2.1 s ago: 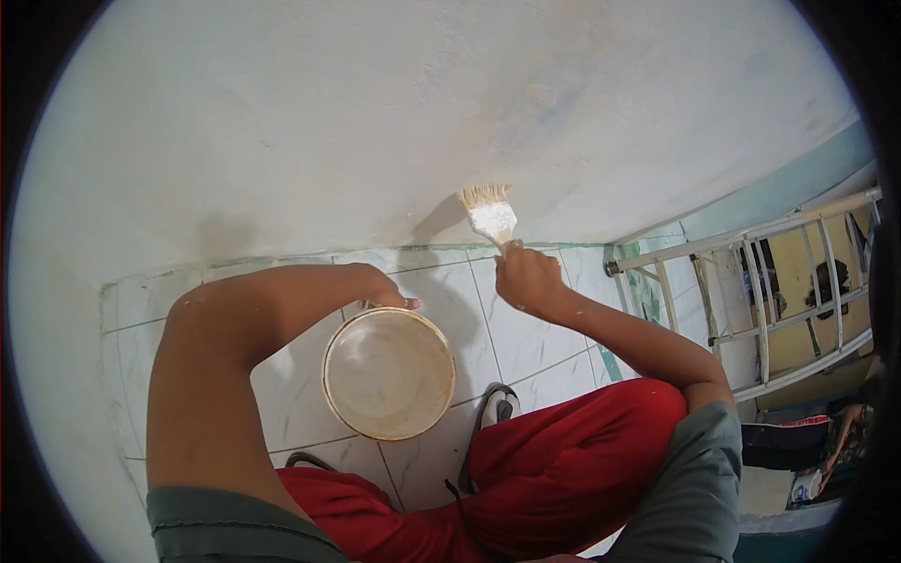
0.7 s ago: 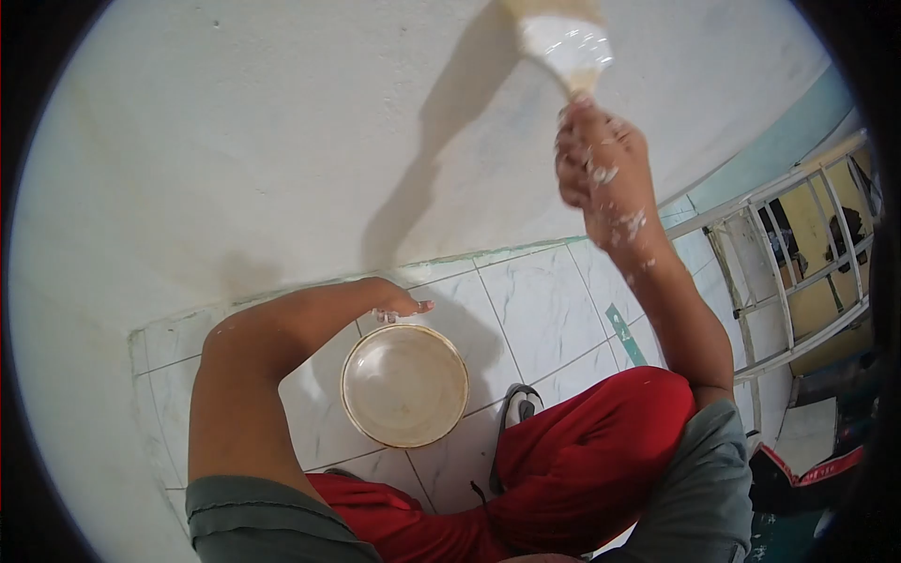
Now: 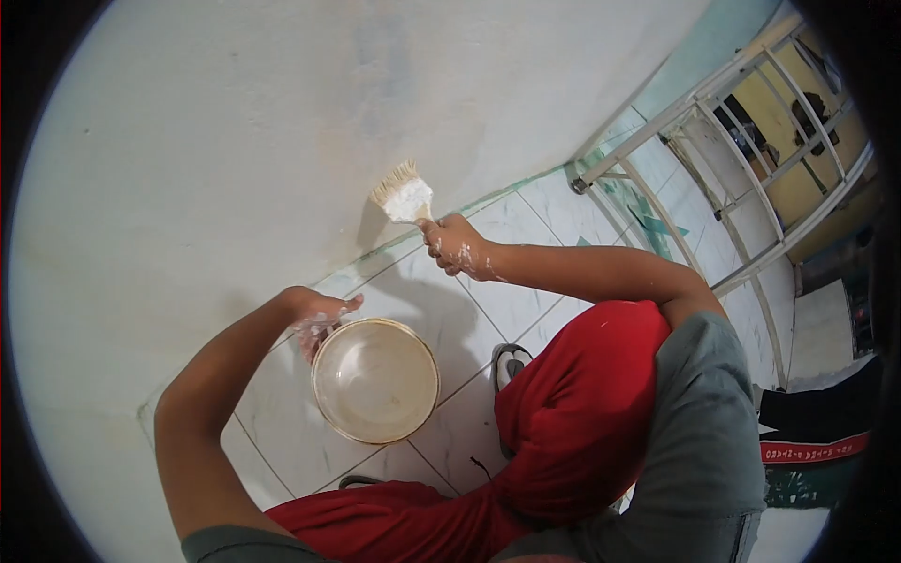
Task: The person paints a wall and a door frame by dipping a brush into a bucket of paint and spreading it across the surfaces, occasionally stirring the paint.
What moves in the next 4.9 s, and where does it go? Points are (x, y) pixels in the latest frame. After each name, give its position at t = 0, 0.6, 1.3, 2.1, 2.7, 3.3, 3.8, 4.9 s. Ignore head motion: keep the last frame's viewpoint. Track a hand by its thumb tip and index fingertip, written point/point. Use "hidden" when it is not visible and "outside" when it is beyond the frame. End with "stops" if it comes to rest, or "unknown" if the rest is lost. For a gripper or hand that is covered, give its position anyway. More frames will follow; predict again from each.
wide paintbrush: (407, 198) (371, 42) (373, 171) (389, 234) (393, 230) (409, 216) (406, 213) (407, 208)
left hand: (363, 297)/(344, 346) (348, 293)/(326, 348) (351, 293)/(326, 355) (354, 274)/(342, 319) (417, 283)/(408, 325) (444, 301)/(417, 334) (464, 364)/(428, 353) (362, 418)/(375, 388)
right hand: (419, 224)/(432, 243) (397, 63)/(408, 111) (393, 186)/(411, 215) (415, 253)/(437, 275) (413, 248)/(433, 270) (425, 231)/(440, 260) stops

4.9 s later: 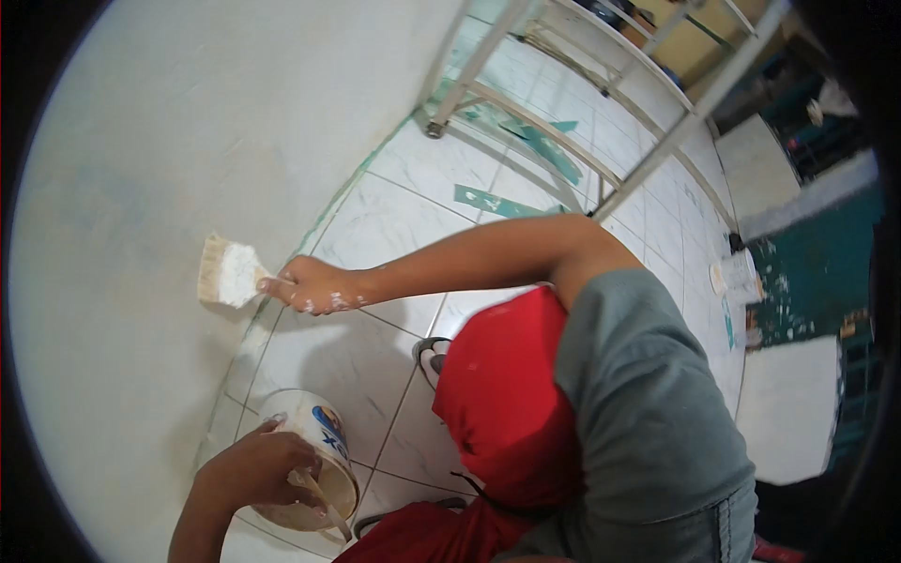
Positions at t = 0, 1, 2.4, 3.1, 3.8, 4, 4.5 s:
wide paintbrush: (238, 274) hidden (842, 156) (816, 125) (793, 104) (787, 103) (777, 99)
white paint bucket: (306, 464) hidden (832, 128) (813, 104) (781, 91) (775, 88) (771, 85)

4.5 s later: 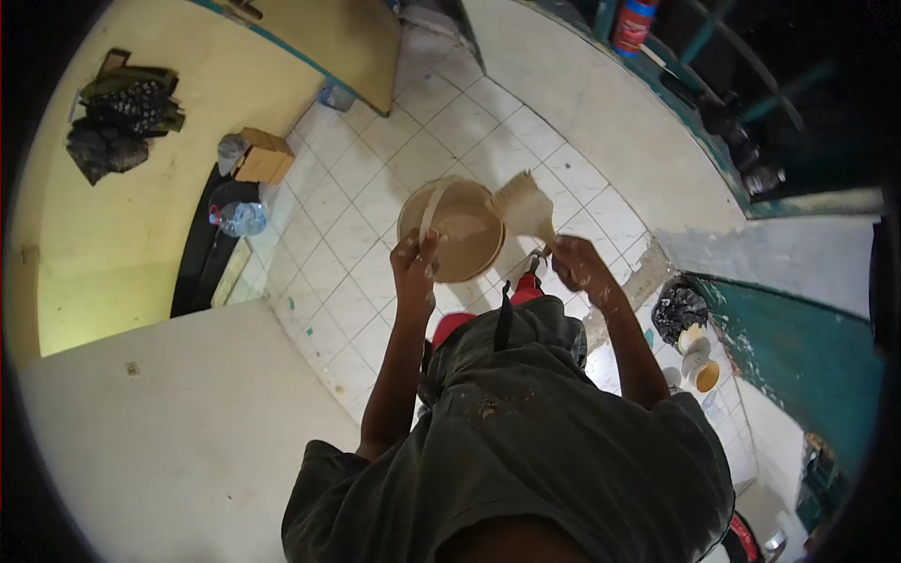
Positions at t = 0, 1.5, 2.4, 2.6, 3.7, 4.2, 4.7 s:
wide paintbrush: (528, 211) (415, 10) (426, 55) (440, 68) (480, 82) (475, 78) (468, 86)
white paint bucket: (450, 229) (395, 11) (427, 40) (442, 52) (465, 84) stops
left hand: (430, 230)/(438, 247) (390, 11)/(383, 21) (427, 47)/(425, 54) (441, 56)/(440, 64) (495, 68)/(493, 77) (477, 71)/(479, 72) (475, 72)/(477, 73)
right hand: (557, 237)/(551, 260) (415, 10)/(406, 32) (423, 55)/(412, 67) (440, 68)/(428, 81) (477, 85)/(481, 88) (475, 81)/(480, 85) (468, 90)/(471, 89)

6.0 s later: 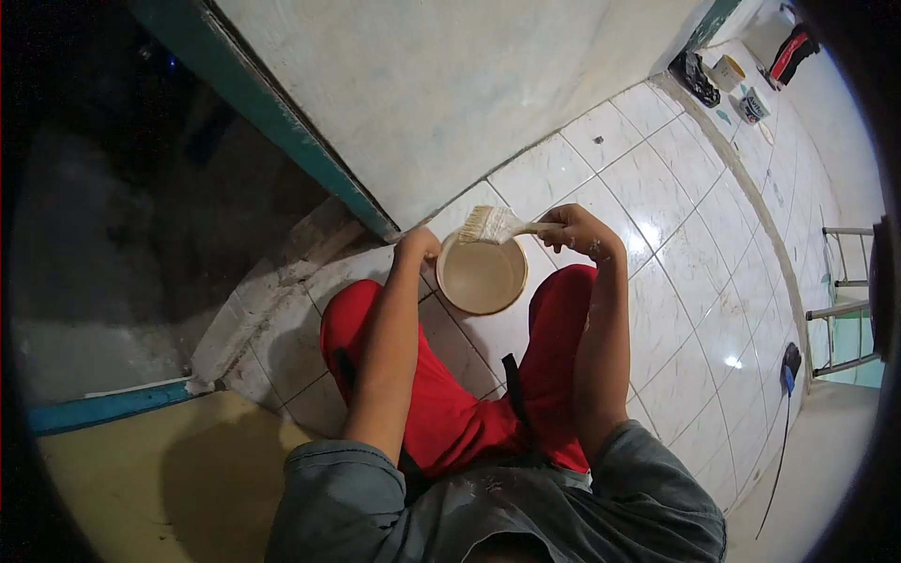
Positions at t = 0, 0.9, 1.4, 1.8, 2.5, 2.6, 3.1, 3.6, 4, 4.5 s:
wide paintbrush: (501, 225) (502, 175) (379, 118) (368, 90) (342, 67) (373, 112) (400, 178) (351, 88) (395, 200) (380, 104)
white paint bucket: (481, 272) (477, 299) (466, 329) (470, 326) (406, 302) stops
left hand: (432, 248)/(431, 249) (455, 221)/(441, 243) (486, 303)/(493, 277) (504, 304)/(489, 277) (436, 266)/(387, 231) (316, 191)/(263, 196) (122, 62)/(134, 51) (125, 43)/(167, 45) (133, 41)/(173, 46) (167, 63)/(197, 63)
right hand: (544, 237)/(541, 237) (554, 210)/(548, 204) (438, 180)/(442, 176) (429, 145)/(432, 155) (381, 109)/(377, 146) (405, 150)/(403, 182) (423, 197)/(424, 227) (377, 134)/(379, 170) (410, 216)/(415, 237) (416, 138)/(426, 176)

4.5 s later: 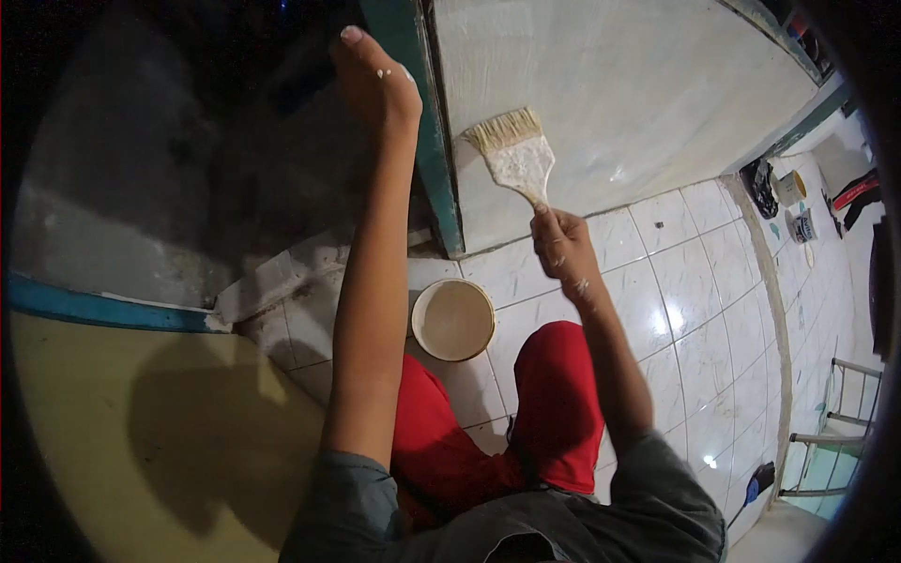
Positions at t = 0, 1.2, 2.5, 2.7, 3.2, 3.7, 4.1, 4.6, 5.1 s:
wide paintbrush: (520, 162) (483, 259) (514, 219) (531, 196) (513, 244) (531, 214) (525, 223) (523, 222) (565, 194)
left hand: (353, 38)/(371, 48) (394, 115)/(387, 94) (395, 130)/(394, 121) (395, 128)/(394, 120) (394, 130)/(393, 121) (391, 136)/(396, 128) (385, 137)/(397, 128) (378, 139)/(390, 130) (381, 138)/(389, 127)
right hand: (540, 204)/(536, 238) (486, 276)/(486, 292) (528, 240)/(530, 267) (544, 224)/(541, 251) (519, 257)/(522, 276) (542, 240)/(541, 264) (534, 240)/(538, 263) (530, 243)/(532, 263) (579, 219)/(577, 244)

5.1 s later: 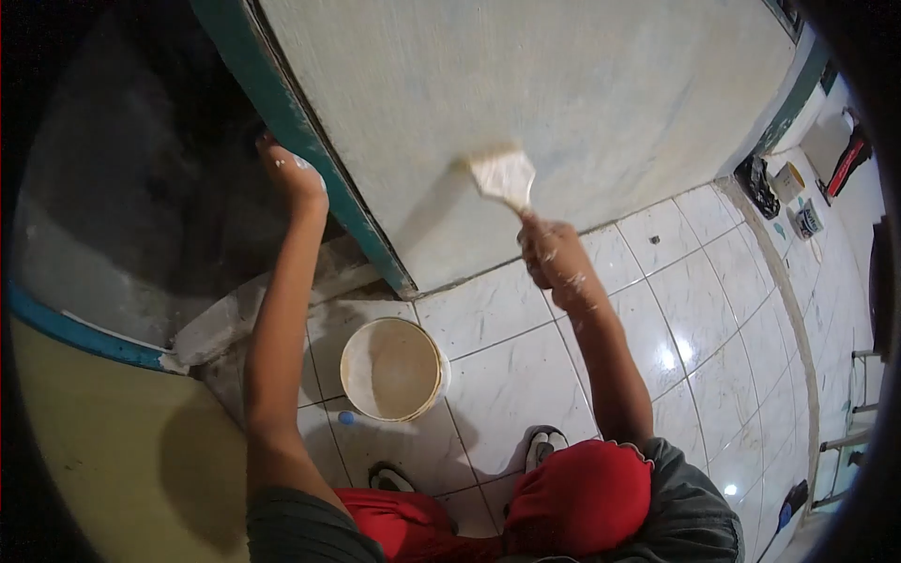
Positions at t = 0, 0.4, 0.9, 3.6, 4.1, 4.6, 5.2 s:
wide paintbrush: (504, 177) (500, 221) (504, 250) hidden hidden (445, 305) (479, 276)
right hand: (529, 211)/(531, 248) (513, 248)/(515, 277) (516, 267)/(521, 291) unknown

